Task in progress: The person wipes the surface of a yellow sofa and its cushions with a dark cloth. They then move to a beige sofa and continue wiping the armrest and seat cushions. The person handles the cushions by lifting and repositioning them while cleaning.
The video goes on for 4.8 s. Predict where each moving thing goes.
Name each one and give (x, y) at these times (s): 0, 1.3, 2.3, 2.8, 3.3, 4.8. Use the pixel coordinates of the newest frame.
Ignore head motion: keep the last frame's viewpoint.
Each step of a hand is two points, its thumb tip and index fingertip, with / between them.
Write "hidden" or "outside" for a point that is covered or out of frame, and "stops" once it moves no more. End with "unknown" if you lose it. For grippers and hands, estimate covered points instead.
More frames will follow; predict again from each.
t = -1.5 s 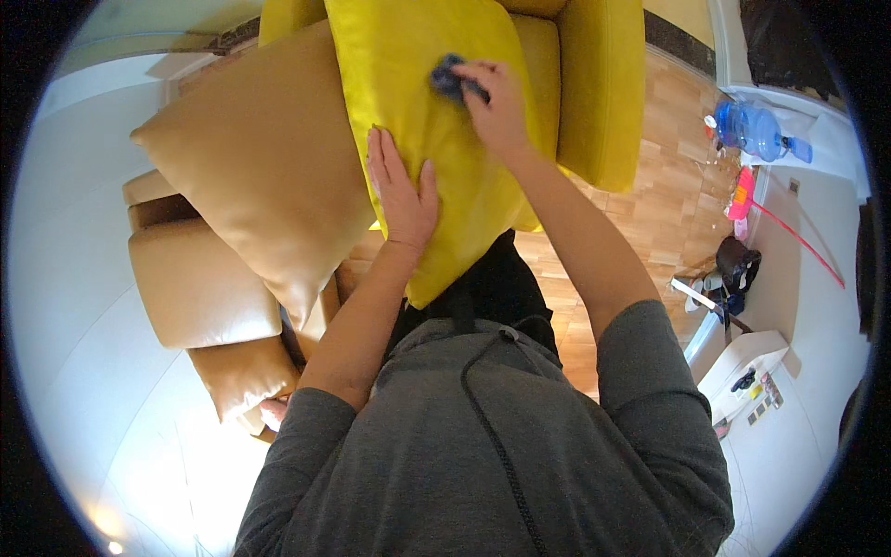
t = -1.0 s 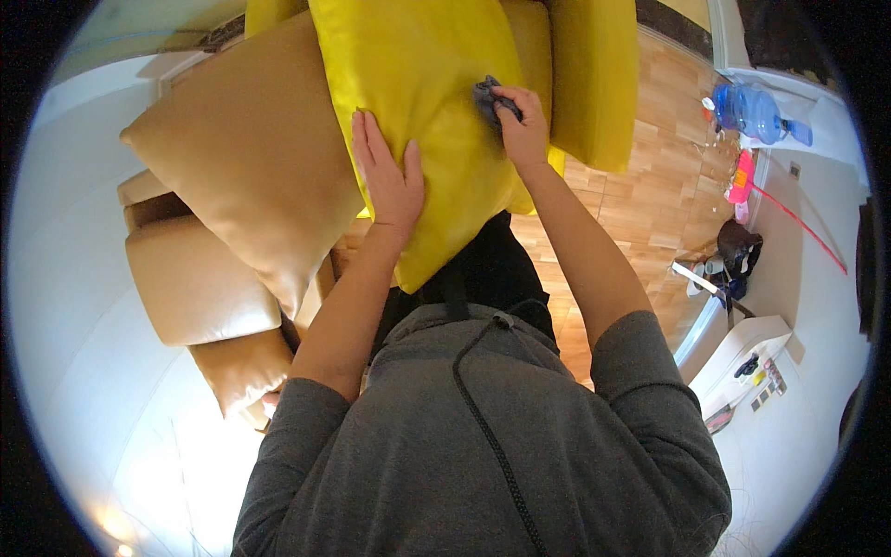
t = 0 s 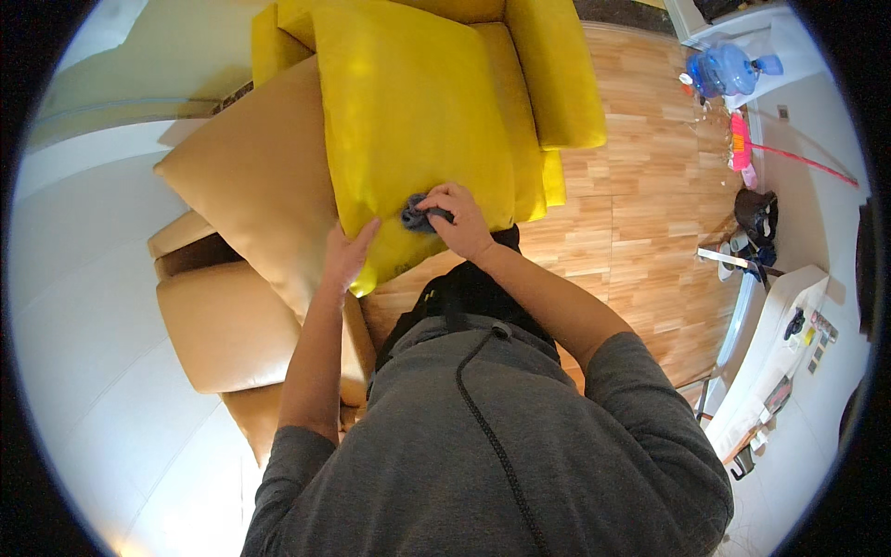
dark blue-grey cloth: (420, 214) (393, 55) (394, 35) (409, 28) (444, 40) (476, 47)
yellow leather cushion: (415, 132) (420, 115) (418, 105) (418, 110) (423, 104) (426, 111)
left hand: (380, 220)/(373, 213) (387, 113)/(377, 87) (396, 88)/(381, 62) (400, 76)/(394, 55) (405, 71)/(401, 53) (450, 83)/(444, 60)
right hand: (436, 211)/(428, 201) (405, 69)/(396, 52) (399, 48)/(395, 36) (414, 36)/(411, 25) (444, 47)/(443, 37) (477, 53)/(477, 44)

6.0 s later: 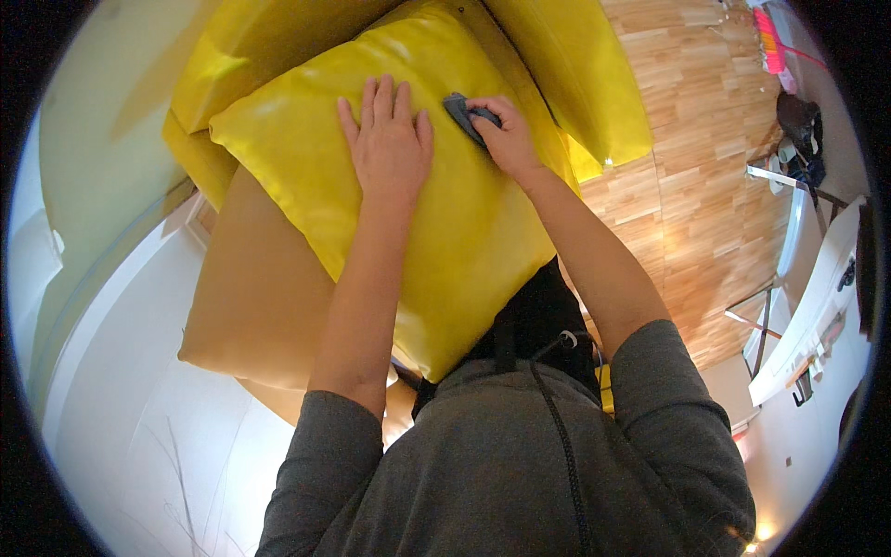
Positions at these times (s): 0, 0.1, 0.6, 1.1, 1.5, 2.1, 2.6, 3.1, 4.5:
dark blue-grey cloth: (465, 116) (458, 104) (449, 138) (468, 174) (462, 223) (521, 220) (517, 185) (507, 137) (469, 85)
yellow leather cushion: (415, 181) (415, 183) (415, 194) (419, 206) (422, 201) (431, 208) (425, 199) (422, 192) (413, 170)
left hand: (421, 113)/(401, 83) (419, 115)/(402, 86) (422, 134)/(418, 119) (438, 175)/(433, 156) (440, 189)/(440, 168) (463, 212)/(462, 193) (488, 198)/(484, 169) (487, 194)/(487, 161) (487, 147)/(474, 120)
right hand: (470, 119)/(464, 103) (463, 114)/(457, 98) (452, 149)/(446, 129) (473, 184)/(466, 168) (476, 228)/(469, 218) (518, 231)/(516, 220) (518, 196)/(521, 186) (510, 149)/(514, 133) (478, 91)/(475, 72)

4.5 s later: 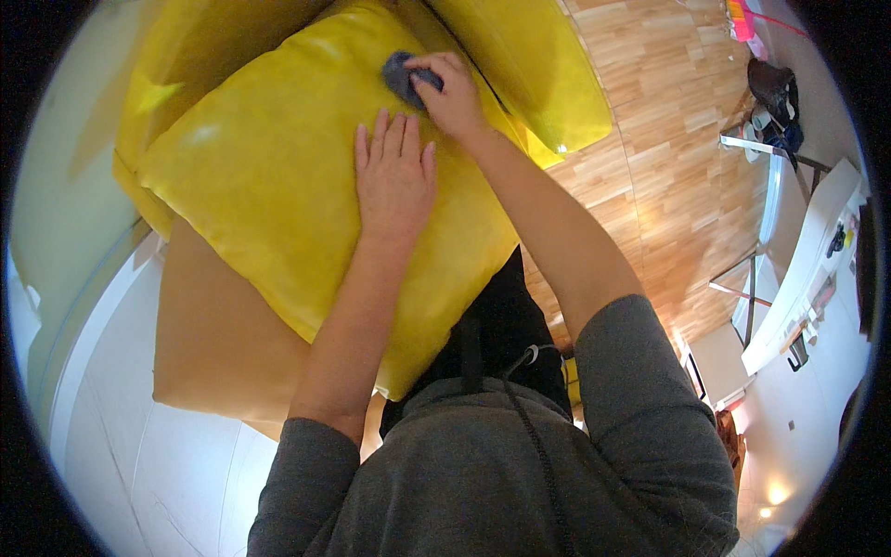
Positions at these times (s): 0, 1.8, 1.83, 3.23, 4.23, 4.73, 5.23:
dark blue-grey cloth: (405, 79) (463, 224) (463, 218) (382, 272) (372, 312) stops
yellow leather cushion: (348, 181) (358, 205) (356, 204) (330, 237) (330, 259) (348, 230) (330, 228)
left hand: (427, 146)/(410, 117) (446, 242)/(445, 207) (439, 241)/(438, 206) (332, 259)/(302, 238) (281, 284)/(285, 250) (289, 240)/(299, 210) (283, 244)/(295, 214)
right hand: (415, 85)/(411, 65) (471, 228)/(476, 212) (472, 221)/(476, 204) (379, 266)/(362, 255) (379, 304)/(361, 302) (385, 312)/(362, 308) (383, 311)/(363, 310)

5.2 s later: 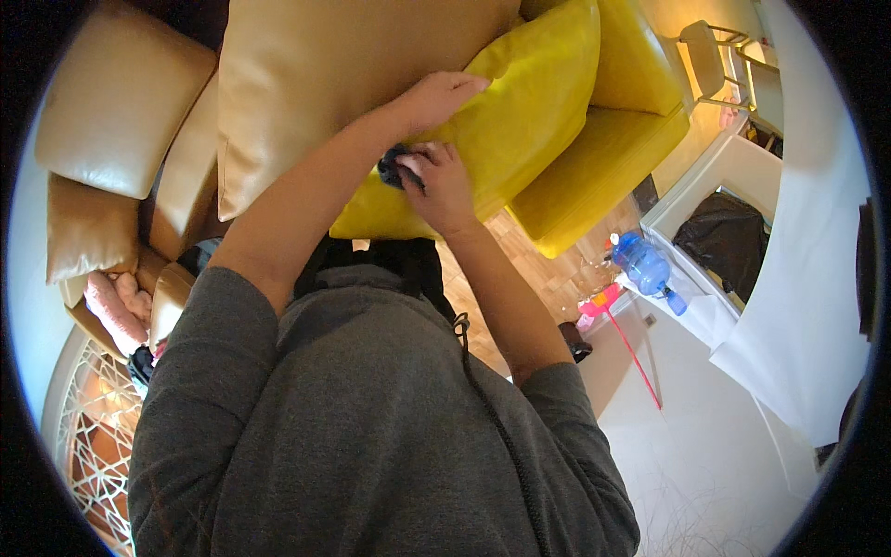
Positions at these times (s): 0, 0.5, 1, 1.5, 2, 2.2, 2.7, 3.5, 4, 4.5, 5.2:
dark blue-grey cloth: (395, 167) (476, 119) (467, 113) (486, 93) (554, 98) (600, 135) (558, 188) (480, 261) (463, 245) (454, 236) (447, 185)
yellow leather cushion: (494, 125) (493, 121) (494, 124) (489, 130) (520, 157) (552, 180) (535, 216) stops
left hand: (481, 85)/(483, 84) (461, 176)/(469, 142) (466, 185)/(473, 149) (465, 187)/(471, 146) (450, 208)/(429, 159) (492, 248)/(500, 215) (517, 291)/(516, 277) (489, 218)/(494, 198) (471, 195)/(480, 185) (460, 189)/(462, 175) (473, 229)/(457, 205)
right hand: (408, 173)/(407, 156) (481, 123)/(484, 108) (477, 114)/(477, 102) (495, 94)/(495, 85) (560, 104)/(565, 94) (602, 140)/(609, 131) (564, 191)/(568, 181) (489, 259)/(486, 254) (471, 243)/(467, 237) (466, 234)/(460, 227) (453, 188)/(451, 181)

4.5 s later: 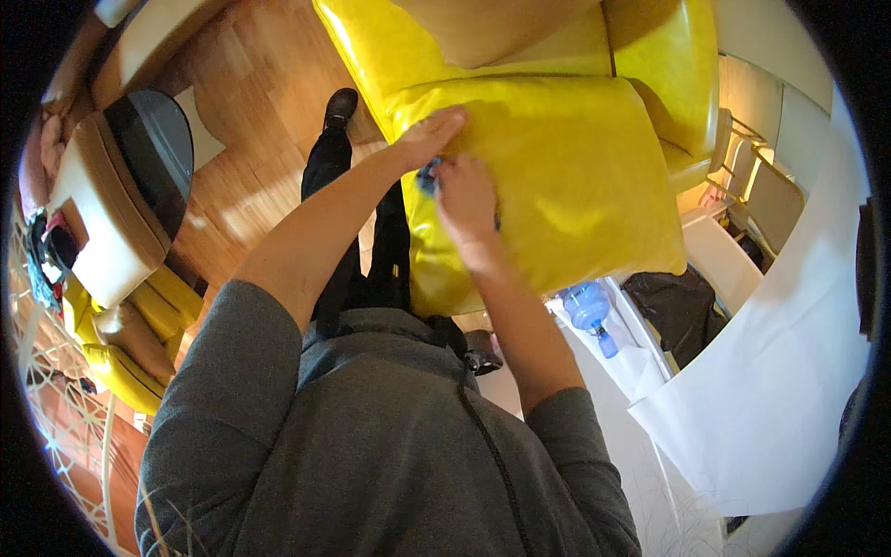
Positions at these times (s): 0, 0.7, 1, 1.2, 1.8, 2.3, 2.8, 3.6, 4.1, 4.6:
dark blue-grey cloth: (430, 177) (439, 121) (453, 87) (419, 106) (466, 129) (479, 176) (498, 200) (569, 199) (548, 148) (536, 128)
left hand: (460, 126)/(463, 117) (453, 179)/(445, 145) (451, 183)/(445, 148) (448, 188)/(443, 153) (480, 176)/(471, 138) (464, 173)/(481, 144) (481, 189)/(501, 158) (530, 210)/(547, 173) (526, 215)/(543, 178) (535, 204)/(534, 159)
right hand: (445, 180)/(441, 169) (446, 127)/(447, 118) (458, 93)/(458, 85) (431, 106)/(432, 101) (488, 129)/(485, 120) (498, 182)/(493, 164) (512, 220)/(511, 196) (570, 217)/(577, 197) (558, 164)/(560, 145) (547, 137)/(545, 120)

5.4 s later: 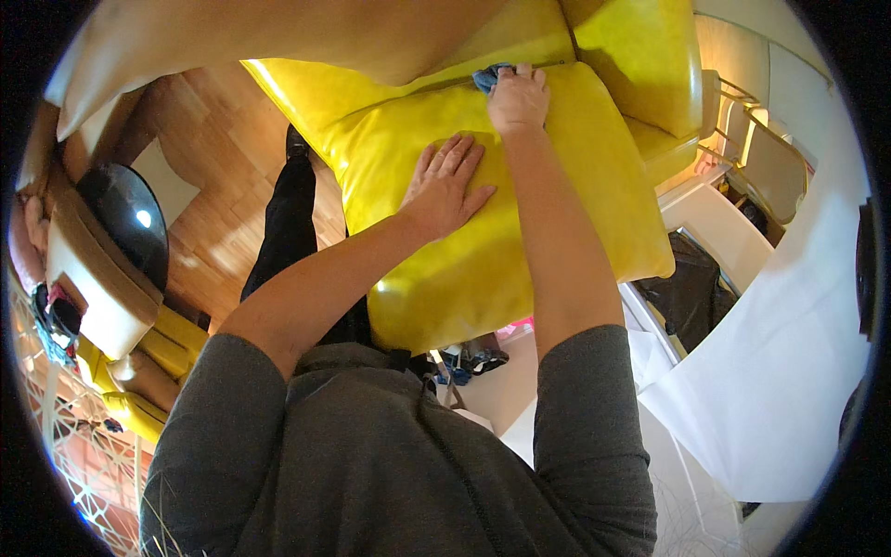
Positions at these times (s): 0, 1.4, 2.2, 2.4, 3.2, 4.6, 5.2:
dark blue-grey cloth: (490, 78) (592, 80) (535, 149) (608, 171) (618, 179) (161, 117) (115, 10)
yellow leather cushion: (498, 202) (557, 205) (601, 266) (613, 284) (595, 297) (375, 293) (375, 293)
left hand: (489, 190)/(476, 146) (545, 173)/(537, 125) (530, 203)/(524, 150) (533, 213)/(529, 158) (543, 250)/(557, 197) (215, 136)/(216, 130) (90, 75)/(102, 73)
right hand: (494, 90)/(497, 81) (591, 88)/(590, 77) (555, 163)/(555, 145) (602, 186)/(609, 168) (622, 191)/(631, 179) (167, 117)/(160, 100) unknown

